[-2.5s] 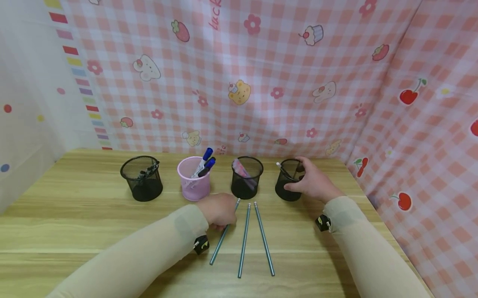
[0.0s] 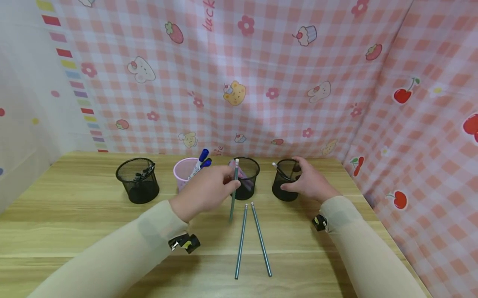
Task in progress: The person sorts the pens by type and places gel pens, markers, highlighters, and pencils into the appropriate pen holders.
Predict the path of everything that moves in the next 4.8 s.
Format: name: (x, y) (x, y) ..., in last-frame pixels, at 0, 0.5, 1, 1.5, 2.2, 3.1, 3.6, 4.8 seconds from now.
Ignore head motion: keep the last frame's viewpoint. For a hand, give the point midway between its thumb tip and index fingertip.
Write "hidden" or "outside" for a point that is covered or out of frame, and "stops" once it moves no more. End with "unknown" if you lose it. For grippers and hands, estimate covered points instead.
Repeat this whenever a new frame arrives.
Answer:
teal pencil with white eraser: (234, 191) (242, 169) (253, 163) (262, 163) (267, 164) (273, 167) (278, 169) (281, 171)
left hand: (237, 184) (242, 166) (250, 161) (256, 159) (259, 161) (264, 161) (269, 161) (268, 169)

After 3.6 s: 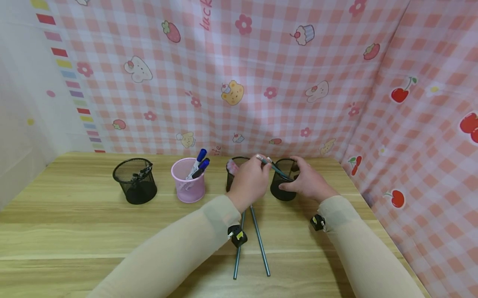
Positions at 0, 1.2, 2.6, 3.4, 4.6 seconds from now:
left hand: (268, 161) (267, 169) (241, 223) stops

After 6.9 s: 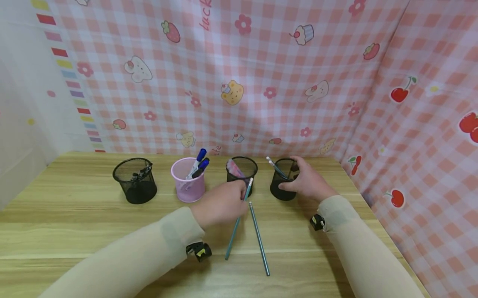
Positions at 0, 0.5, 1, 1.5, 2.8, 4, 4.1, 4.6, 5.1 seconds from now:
teal pencil with white eraser: (239, 219) (248, 195) (253, 172) (256, 163) (266, 163) (274, 167) (274, 167) (275, 168) (278, 170)
left hand: (242, 201) (246, 183) (249, 166) (251, 158) (258, 159) (267, 162) stops

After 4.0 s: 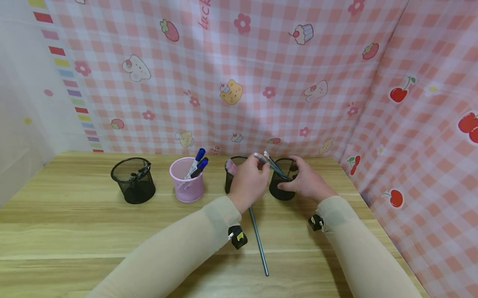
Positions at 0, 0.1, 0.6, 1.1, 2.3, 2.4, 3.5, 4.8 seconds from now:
teal pencil with white eraser: (258, 238) (258, 238) (258, 238) (258, 238) (258, 238) (258, 238) (260, 239) (246, 238)
left hand: (266, 162) (267, 163) (268, 164) (268, 165) (270, 178) (269, 184) (255, 220) (247, 222)

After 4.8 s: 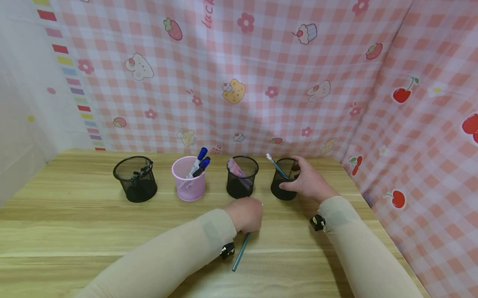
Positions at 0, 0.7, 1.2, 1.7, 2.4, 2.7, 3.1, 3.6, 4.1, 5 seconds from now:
teal pencil with white eraser: (247, 238) (247, 237) (248, 237) (247, 237) (245, 236) (246, 235) (248, 228) (253, 215) (260, 203) (264, 177)
left hand: (249, 222) (248, 222) (249, 222) (250, 222) (249, 221) (250, 220) (254, 210) (256, 196) (259, 185) (259, 168)

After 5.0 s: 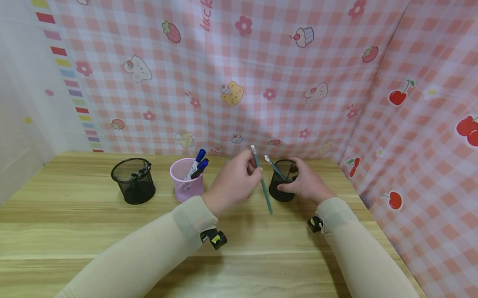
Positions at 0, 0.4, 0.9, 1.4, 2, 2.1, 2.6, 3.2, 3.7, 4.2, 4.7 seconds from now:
teal pencil with white eraser: (262, 179) (260, 169) (258, 160) (259, 159) (264, 163) (265, 163) (268, 166) (274, 168) (276, 169) stops
left hand: (257, 169) (254, 161) (250, 153) (251, 153) (256, 158) (257, 159) (260, 161) (266, 162) (267, 164) (268, 164) (270, 168)

